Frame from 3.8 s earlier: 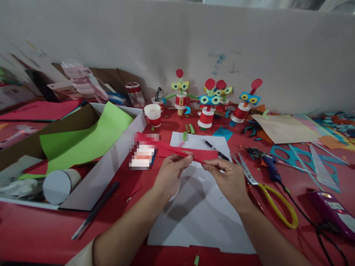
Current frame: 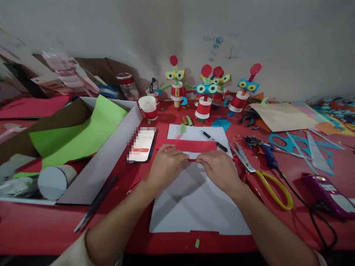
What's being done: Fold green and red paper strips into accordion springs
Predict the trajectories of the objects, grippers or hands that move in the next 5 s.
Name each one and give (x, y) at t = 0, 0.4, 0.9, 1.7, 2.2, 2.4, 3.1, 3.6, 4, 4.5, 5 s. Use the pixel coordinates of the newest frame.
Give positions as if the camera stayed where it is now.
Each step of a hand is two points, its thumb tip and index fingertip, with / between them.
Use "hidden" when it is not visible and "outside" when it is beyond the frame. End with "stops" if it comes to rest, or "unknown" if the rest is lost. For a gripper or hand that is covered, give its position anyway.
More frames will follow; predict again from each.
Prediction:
narrow folded red paper strip: (192, 160) (190, 155) (189, 156) (197, 161) (195, 161) (194, 163) (183, 149) (172, 137) (165, 136) (171, 145) (179, 145)
left hand: (182, 158)/(188, 160) (180, 157)/(180, 157) (176, 152)/(179, 153) (184, 156)/(187, 160) (185, 157)/(190, 158) (182, 158)/(189, 164) (152, 138)/(155, 142) (198, 145)/(194, 148) (182, 140)/(178, 142) (165, 132)/(160, 136) (147, 125)/(150, 125)
right hand: (200, 159)/(196, 163) (203, 156)/(200, 160) (204, 156)/(200, 160) (199, 159)/(195, 165) (199, 160)/(194, 164) (197, 161)/(192, 165) (206, 151)/(204, 156) (199, 154)/(199, 161) (202, 152)/(199, 155) (197, 162)/(197, 170) (210, 154)/(206, 158)

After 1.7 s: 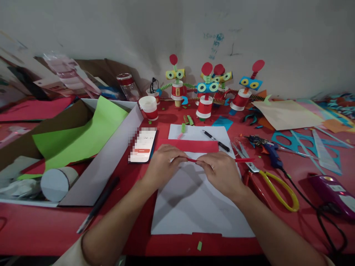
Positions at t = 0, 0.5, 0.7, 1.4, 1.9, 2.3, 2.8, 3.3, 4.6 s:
narrow folded red paper strip: (199, 162) (197, 161) (196, 163) (184, 149) (173, 137) (165, 137) (172, 145) (180, 146) (193, 163)
blue hot glue gun: (270, 149) (270, 149) (270, 149) (270, 149) (270, 149) (270, 149) (270, 149) (270, 149) (279, 154)
left hand: (185, 156)/(188, 160) (186, 158)/(191, 159) (183, 159)/(190, 165) (153, 139)/(155, 142) (199, 145)/(195, 149) (182, 140)/(179, 142) (165, 132)/(160, 136) (147, 125)/(151, 126) (188, 166)/(193, 166)
right hand: (201, 160)/(196, 165) (200, 160)/(195, 165) (198, 161)/(193, 166) (208, 151)/(206, 156) (200, 154)/(200, 162) (203, 153)/(200, 156) (198, 163)/(198, 170) (212, 154)/(208, 158) (271, 154)/(275, 156)

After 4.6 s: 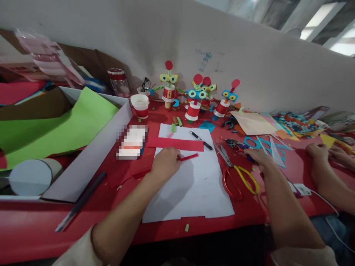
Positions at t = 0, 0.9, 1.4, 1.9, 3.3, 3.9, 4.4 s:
narrow folded red paper strip: (182, 159) (182, 160) (181, 159) (182, 159) (175, 150) (174, 144) (173, 139)
blue hot glue gun: (247, 151) (210, 160) (215, 156) hidden (240, 145) stops
left hand: (177, 161)/(182, 161) (177, 161)/(180, 161) (177, 162)/(180, 161) (177, 161)/(179, 161) (180, 147)/(183, 148) (181, 150)/(186, 152) (168, 137)/(173, 139)
right hand: (242, 152)/(245, 153) (206, 166)/(206, 171) (211, 162)/(211, 167) unknown

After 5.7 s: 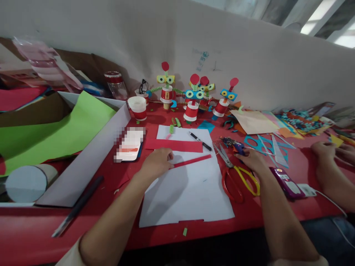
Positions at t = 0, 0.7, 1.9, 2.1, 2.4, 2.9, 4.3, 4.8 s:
narrow folded red paper strip: (181, 164) (177, 164) (178, 164) (178, 165) (180, 164) (181, 165) (184, 140) (186, 144)
blue hot glue gun: (240, 149) (228, 161) (220, 164) (226, 162) (231, 161) (245, 154) (240, 148) (240, 148)
left hand: (172, 166)/(172, 163) (172, 169)/(173, 166) (173, 167)/(173, 166) (173, 168)/(173, 166) (173, 167)/(173, 166) (173, 167)/(172, 167) (171, 141)/(175, 144) (179, 148)/(183, 149)
right hand: (237, 155)/(241, 154) (223, 168)/(222, 171) (217, 171)/(216, 163) (223, 169)/(222, 162) (229, 167)/(229, 160) (241, 154)/(242, 159) (219, 131)/(220, 134) (192, 144)/(190, 144)

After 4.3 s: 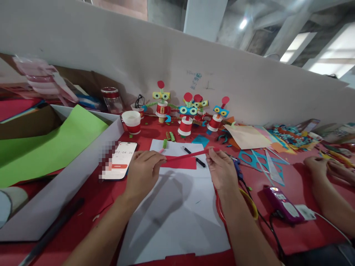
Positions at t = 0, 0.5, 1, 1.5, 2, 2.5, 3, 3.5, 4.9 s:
narrow folded red paper strip: (175, 158) (176, 162) (179, 165) (179, 170) (172, 146) (146, 151) (155, 159) (174, 171) hidden
left hand: (161, 158)/(165, 161) (169, 167)/(173, 167) (175, 171)/(181, 165) (177, 174)/(175, 179) (171, 161)/(169, 162) (159, 154)/(156, 154) (134, 143)/(131, 144) (170, 172)/(172, 167) unknown
right hand: (209, 149)/(212, 151) (182, 162)/(181, 161) (184, 162)/(184, 170) (192, 156)/(193, 166) (191, 160)/(189, 163) (178, 178)/(175, 181) (191, 173)/(190, 176) (203, 170)/(199, 171) (197, 160)/(185, 151)

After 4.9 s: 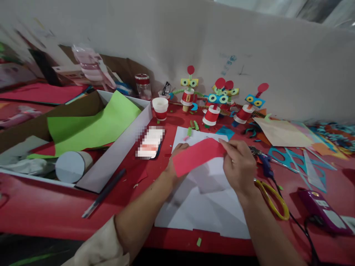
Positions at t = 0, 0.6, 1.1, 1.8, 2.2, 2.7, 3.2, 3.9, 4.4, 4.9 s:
wide red paper strip: (199, 154) (187, 207) (192, 188) (193, 187) (196, 186) (194, 185) (193, 185) (186, 186) stops
right hand: (229, 149)/(215, 140) (201, 197)/(196, 190) (208, 198)/(196, 189) (214, 195)/(210, 194) (216, 188)/(217, 192) (216, 189)/(221, 194) (223, 191)/(218, 193) (189, 216)/(193, 190) stops

